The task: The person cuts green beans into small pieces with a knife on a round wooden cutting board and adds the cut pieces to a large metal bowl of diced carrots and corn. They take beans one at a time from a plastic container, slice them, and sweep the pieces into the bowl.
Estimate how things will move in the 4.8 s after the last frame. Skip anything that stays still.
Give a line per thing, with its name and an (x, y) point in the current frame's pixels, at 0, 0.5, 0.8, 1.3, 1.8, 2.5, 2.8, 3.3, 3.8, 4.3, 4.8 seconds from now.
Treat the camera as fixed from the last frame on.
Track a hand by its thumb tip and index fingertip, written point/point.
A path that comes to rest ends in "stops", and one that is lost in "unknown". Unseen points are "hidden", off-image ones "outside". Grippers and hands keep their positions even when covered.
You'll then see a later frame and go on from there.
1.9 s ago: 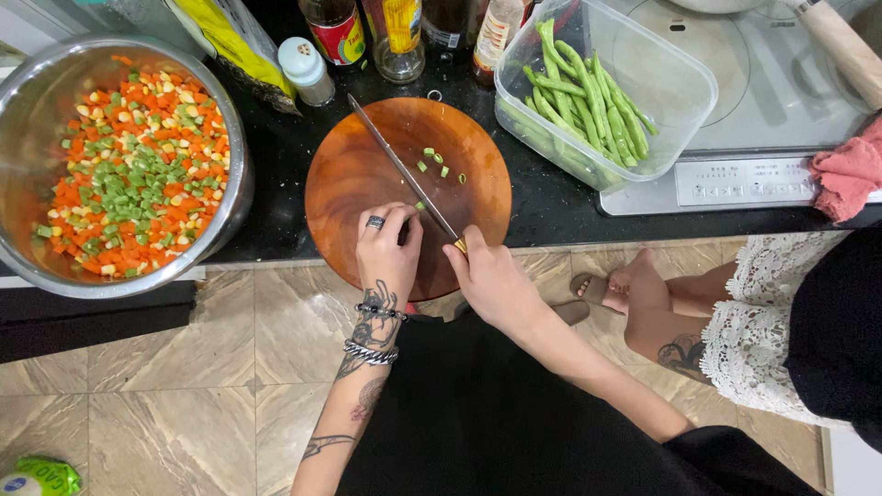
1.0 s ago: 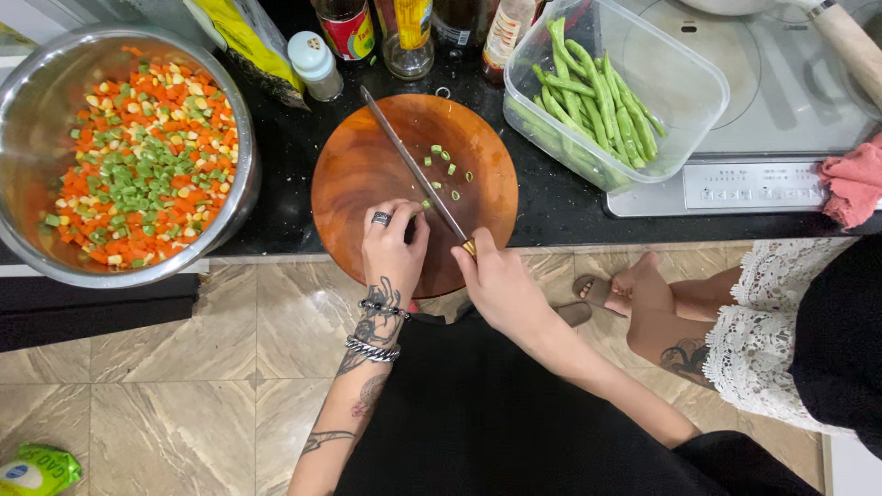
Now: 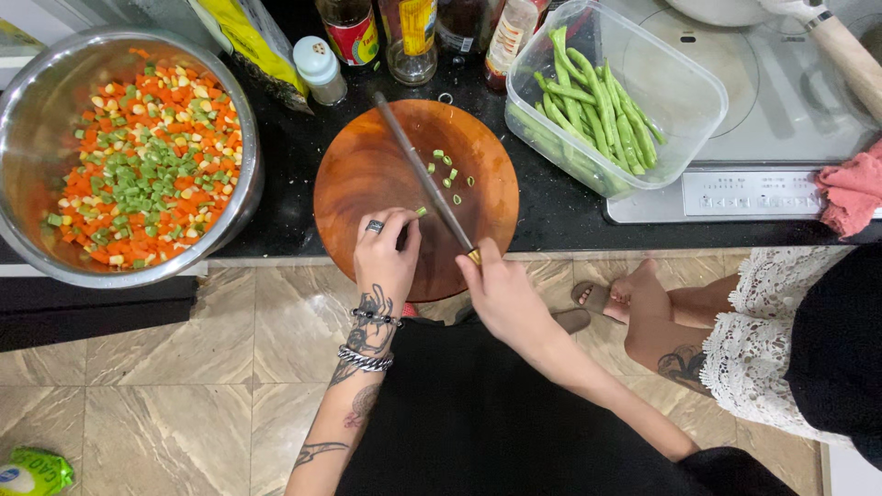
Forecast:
kitchen knife with wooden handle: (437, 197) (427, 201) (443, 226) (422, 200) (410, 204) (447, 208) (428, 201) (446, 221) (423, 203) (440, 217) (418, 203)
green bean: (416, 215) (416, 215) (417, 215) (414, 217) (416, 217) (414, 218) (412, 222) (409, 224) (403, 231) stops
right hand: (461, 259)/(480, 258) (449, 256)/(468, 257) (468, 279)/(490, 279) (445, 256)/(464, 252) (436, 261)/(462, 261) (465, 265)/(485, 268) (447, 259)/(466, 262) (471, 276)/(491, 277) (447, 259)/(464, 257) (466, 272)/(486, 271) (442, 258)/(460, 259)

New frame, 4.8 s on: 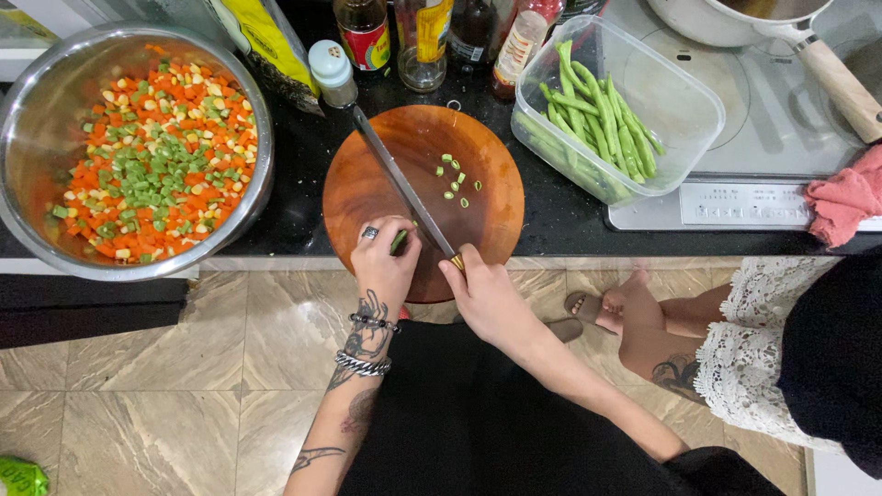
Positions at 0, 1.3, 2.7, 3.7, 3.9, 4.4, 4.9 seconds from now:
kitchen knife with wooden handle: (420, 208) (433, 233) (449, 202) (422, 229) (440, 214) (414, 212) (433, 228)
right hand: (443, 263)/(461, 264) (458, 289)/(480, 287) (467, 256)/(485, 258) (449, 287)/(468, 284) (461, 274)/(477, 266) (440, 277)/(454, 269) (451, 288)/(468, 281)

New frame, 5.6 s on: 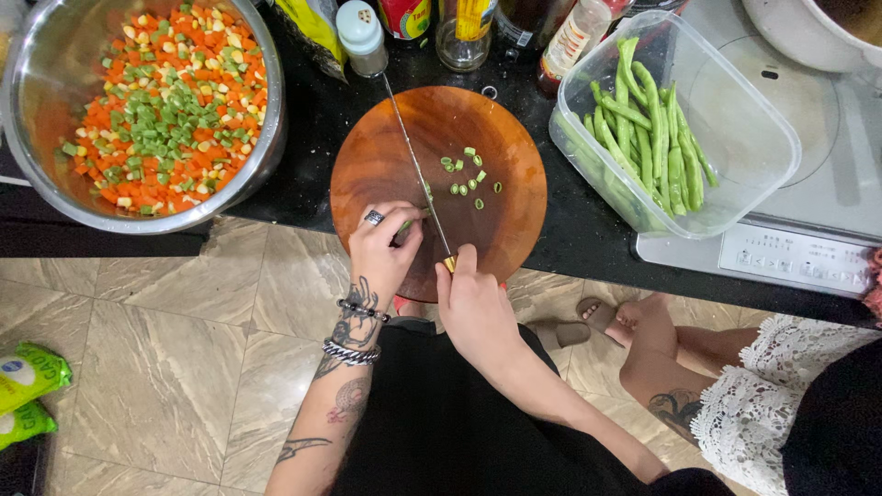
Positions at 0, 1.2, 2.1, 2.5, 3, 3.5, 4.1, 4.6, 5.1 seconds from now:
kitchen knife with wooden handle: (429, 198) (432, 207) (431, 183) (432, 189) (428, 180) (448, 205) (427, 182) (456, 184) (430, 182)
green bean: (408, 225) (409, 222) (421, 198) stops
left hand: (415, 224)/(417, 213) (418, 221)/(417, 215) (416, 209)/(413, 202) (417, 208)/(416, 201) stops
right hand: (439, 269)/(459, 263) (443, 278)/(462, 273) (445, 247)/(461, 243) (446, 252)/(464, 251) (439, 242)/(456, 238) (467, 259)/(487, 254) (448, 244)/(467, 240) (468, 247)/(485, 248) (449, 245)/(467, 245)

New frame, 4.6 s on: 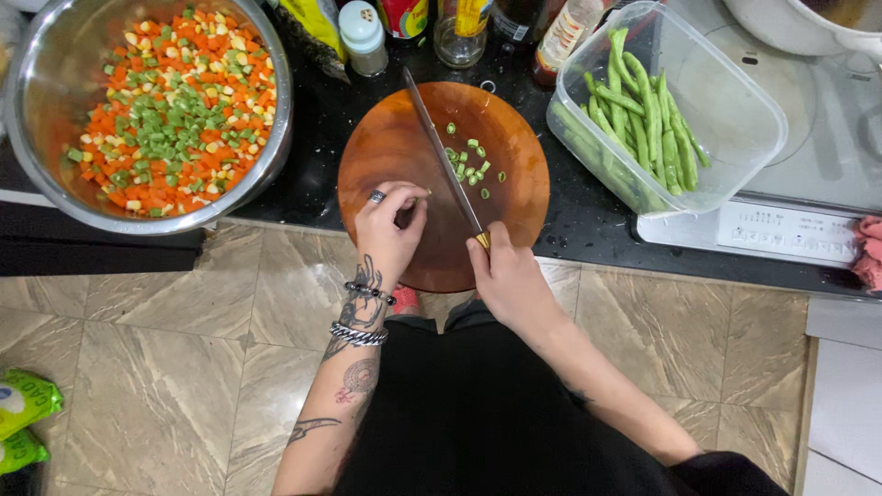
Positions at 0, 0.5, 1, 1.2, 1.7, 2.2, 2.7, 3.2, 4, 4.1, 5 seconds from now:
kitchen knife with wooden handle: (455, 182) (429, 181) (451, 179) (428, 182) (435, 202) (425, 185) (423, 184) (426, 196) (453, 210) (454, 212) (533, 226)
left hand: (420, 202)/(420, 193) (419, 203)/(417, 195) (419, 200)/(416, 194) (420, 200)/(414, 197) (421, 200)/(411, 199) (423, 199)/(411, 194) (419, 199)/(405, 194) (418, 199)/(400, 196) (420, 202)/(391, 185) (454, 211)/(414, 181) (413, 172)/(410, 167)
right hand: (470, 243)/(486, 243) (451, 242)/(468, 241) (468, 244)/(484, 247) (452, 240)/(469, 238) (462, 259)/(482, 254) (451, 246)/(467, 239) (445, 243)/(463, 242) (447, 257)/(468, 256) (488, 270)/(511, 252) (490, 274)/(516, 259) (565, 288)/(570, 280)

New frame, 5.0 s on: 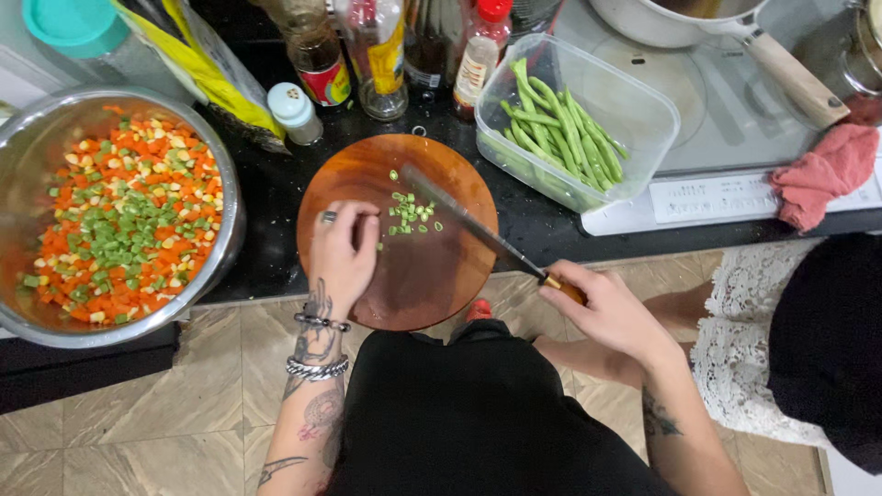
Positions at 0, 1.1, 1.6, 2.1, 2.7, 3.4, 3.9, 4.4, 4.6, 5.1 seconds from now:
kitchen knife with wooden handle: (498, 244) (462, 264) (413, 254) (223, 200) (248, 210) (396, 192) (398, 217) (429, 228) (431, 211) (447, 210)
pile of cut green bean pieces: (411, 214) (434, 212) (373, 186) hidden hidden hidden hidden hidden hidden hidden
green bean: hidden hidden hidden hidden hidden hidden hidden (479, 101) (393, 115) (382, 219)
left hand: (373, 220)/(369, 216) (462, 223)/(432, 185) (402, 178)/(390, 149) (136, 192)/(123, 174) (148, 197)/(132, 190) (504, 161)/(526, 149) (513, 121)/(518, 109) (452, 89)/(456, 71) (366, 158)/(368, 130) (369, 242)/(369, 217)
right hand: (541, 295)/(545, 286) (475, 306)/(472, 330) (417, 290)/(416, 315) (268, 247)/(294, 242) (281, 248)/(308, 268) (464, 252)/(485, 235) (472, 264)/(488, 249) (472, 259)/(483, 245) (477, 255)/(487, 250) (470, 250)/(481, 244)

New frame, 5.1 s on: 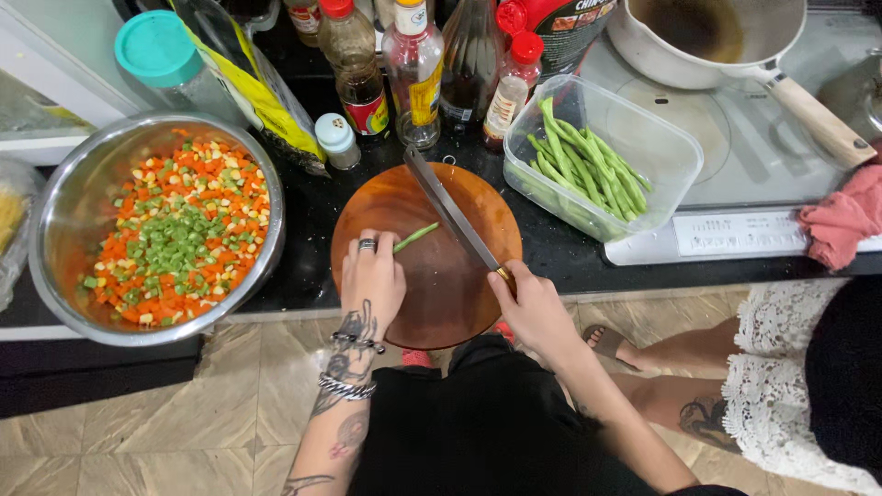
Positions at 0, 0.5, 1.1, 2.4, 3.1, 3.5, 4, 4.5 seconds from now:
kitchen knife with wooden handle: (470, 236) (468, 228) (455, 235) (454, 225) (446, 227) (446, 233) (433, 243) (448, 229)
green bean: (407, 241) (435, 239) (437, 240) (430, 241) (432, 242) (437, 243) (428, 251) (429, 249)
left hand: (392, 263)/(394, 239) (435, 244)/(435, 234) (435, 244)/(437, 235) (433, 241)/(431, 237) (435, 249)/(434, 243) (433, 246)/(432, 242) (422, 257)/(422, 249) (429, 254)/(429, 246)
right hand: (491, 275)/(501, 270) (486, 278)/(507, 277) (473, 287)/(497, 285) (469, 281)/(486, 280) (459, 284)/(478, 283) (460, 284)/(478, 281) (457, 294)/(479, 295) (466, 288)/(484, 287)

